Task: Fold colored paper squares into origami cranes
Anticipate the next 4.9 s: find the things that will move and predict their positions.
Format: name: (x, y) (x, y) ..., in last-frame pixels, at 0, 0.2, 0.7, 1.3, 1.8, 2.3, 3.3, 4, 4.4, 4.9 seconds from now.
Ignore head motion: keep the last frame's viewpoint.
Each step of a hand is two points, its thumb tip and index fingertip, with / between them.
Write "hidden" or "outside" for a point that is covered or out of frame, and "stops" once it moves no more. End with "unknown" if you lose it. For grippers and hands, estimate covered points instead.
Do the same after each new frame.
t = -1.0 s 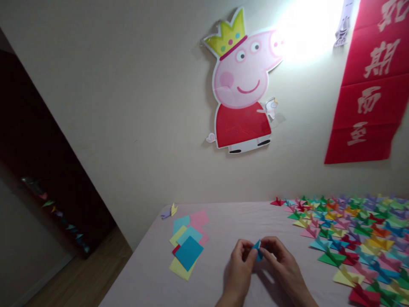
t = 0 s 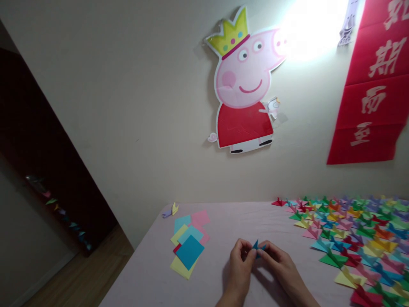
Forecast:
blue origami crane: (256, 248) (258, 248) (259, 250) (262, 254) (262, 254) (260, 253) (266, 252) (268, 262) (258, 257) (255, 256)
left hand: (255, 250)/(252, 252) (256, 252)/(254, 253) (254, 254)/(255, 250) (256, 254)/(256, 254) (252, 251)/(252, 256) (257, 250)/(253, 256) (257, 256)/(256, 253) (258, 258)/(259, 258) (258, 249)/(251, 257) (253, 244)/(247, 256)
right hand: (258, 250)/(258, 254) (259, 249)/(260, 255) (259, 249)/(259, 252) (259, 251)/(259, 255) (259, 253)/(257, 255) (260, 252)/(257, 254) (259, 250)/(260, 255) (258, 249)/(262, 257) (260, 246)/(258, 239) (260, 253)/(255, 255)

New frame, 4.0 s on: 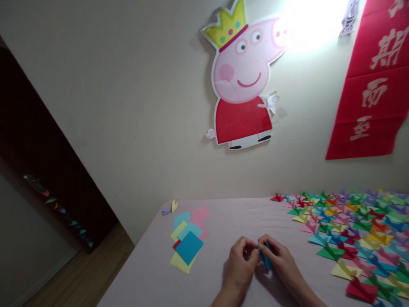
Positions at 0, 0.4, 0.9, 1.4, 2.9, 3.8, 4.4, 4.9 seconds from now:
blue origami crane: (266, 256) (256, 251) (253, 250) (251, 249) (257, 250) (255, 241) (256, 248) (257, 249)
left hand: (257, 252)/(258, 252) (256, 244)/(249, 252) (251, 239)/(246, 250) (251, 239)/(245, 250) (257, 247)/(253, 254) (256, 246)/(249, 247) (256, 252)/(249, 240) (263, 256)/(259, 262)
right hand: (256, 244)/(260, 251) (258, 241)/(257, 234) (258, 247)/(253, 250) (256, 250)/(255, 251) (256, 246)/(261, 249) (256, 244)/(261, 248) (255, 246)/(259, 252) (259, 243)/(263, 255)

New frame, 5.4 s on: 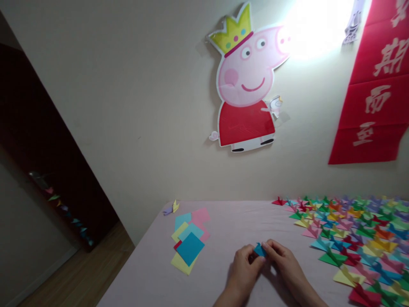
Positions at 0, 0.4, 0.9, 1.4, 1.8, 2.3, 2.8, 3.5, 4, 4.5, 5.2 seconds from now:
blue origami crane: (259, 250) (258, 247) (260, 254) (285, 211) (281, 206) stops
light blue paper square: (192, 231) (192, 231) (192, 231) (192, 231) (192, 231) (192, 231) (192, 231) (192, 231) (192, 230) (212, 212) (256, 267)
left hand: (266, 258)/(262, 263) (261, 258)/(260, 262) (262, 258)/(263, 262) (256, 257)/(262, 255) (255, 255)/(262, 254) (256, 256)/(263, 256) (256, 255)/(262, 254) (240, 256)/(247, 241) (186, 233)/(183, 230) (209, 226)/(211, 228) (247, 292)/(247, 262)
right hand: (261, 243)/(267, 257) (264, 242)/(266, 247) (262, 256)/(262, 255) (287, 210)/(289, 215) (285, 203)/(288, 207) (282, 199)/(287, 202) (270, 219)/(274, 224) (259, 251)/(266, 266) (258, 247)/(265, 265) (264, 247)/(264, 237) (267, 268)/(267, 274)

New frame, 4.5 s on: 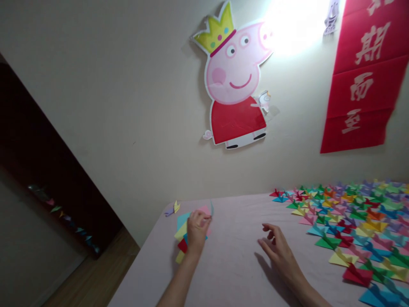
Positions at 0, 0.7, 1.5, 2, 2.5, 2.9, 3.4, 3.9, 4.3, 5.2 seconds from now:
light blue paper square: (212, 210) (256, 258) (254, 257) (253, 256) (252, 255) (258, 254) (252, 252) (251, 252) (245, 254) (255, 269)
left hand: (209, 223)/(211, 224) (249, 282)/(248, 254) (256, 281)/(257, 263) (268, 289)/(261, 263) (270, 289)/(262, 262) (270, 289)/(257, 262) (262, 296)/(243, 263) (261, 298)/(242, 264) (252, 303)/(235, 265) (268, 304)/(251, 262)
right hand: (263, 238)/(262, 229) (267, 258)/(267, 264) (260, 249)/(261, 255) (261, 248)/(261, 255) (260, 250)/(259, 252) (262, 259)/(257, 254) (280, 254)/(273, 249) (256, 258)/(249, 248) (257, 257)/(250, 251) (263, 277)/(266, 284)

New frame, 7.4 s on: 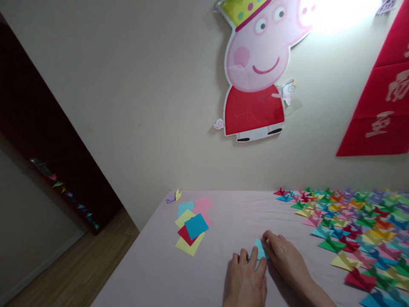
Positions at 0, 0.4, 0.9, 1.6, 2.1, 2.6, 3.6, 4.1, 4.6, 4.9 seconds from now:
light blue paper square: (259, 250) (264, 250) (262, 249) (259, 248) (255, 248) (264, 260) stops
left hand: (269, 280)/(267, 260) (267, 277)/(265, 260) (262, 278)/(254, 259) (255, 287)/(249, 260) (252, 286)/(239, 239) (261, 286)/(254, 247) (260, 288)/(262, 273) (266, 293)/(262, 272) outside/(262, 272) outside/(262, 273)
right hand: (267, 243)/(264, 244) (267, 254)/(261, 247) (281, 257)/(267, 241) (270, 253)/(260, 242) (267, 256)/(254, 238) (275, 261)/(272, 268) (264, 257)/(265, 261) (262, 255)/(264, 260) (265, 264)/(259, 254) (269, 268)/(259, 250)

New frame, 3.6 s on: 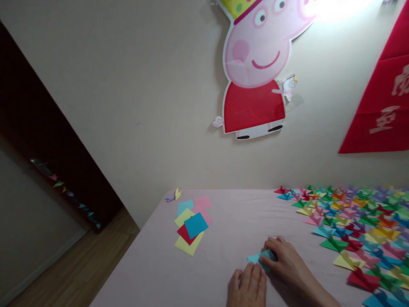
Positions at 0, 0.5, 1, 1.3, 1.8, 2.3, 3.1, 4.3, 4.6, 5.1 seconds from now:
light blue paper square: (261, 258) (261, 260) (263, 259) (263, 259) (262, 261) (267, 257) (258, 249) (254, 250) stops
left hand: (260, 287)/(262, 272) (266, 292)/(262, 271) outside/(262, 271) outside/(262, 271) outside/(251, 274) (254, 252)/(260, 232) (248, 257)/(254, 260) (275, 297)/(258, 257) (274, 296)/(259, 257) (270, 293)/(260, 257)
right hand: (264, 256)/(265, 260) (262, 254)/(264, 259) (265, 263)/(259, 253) (269, 267)/(259, 249) (284, 271)/(265, 242) (278, 271)/(266, 251) (265, 249)/(266, 256) (259, 241)/(257, 244) stops

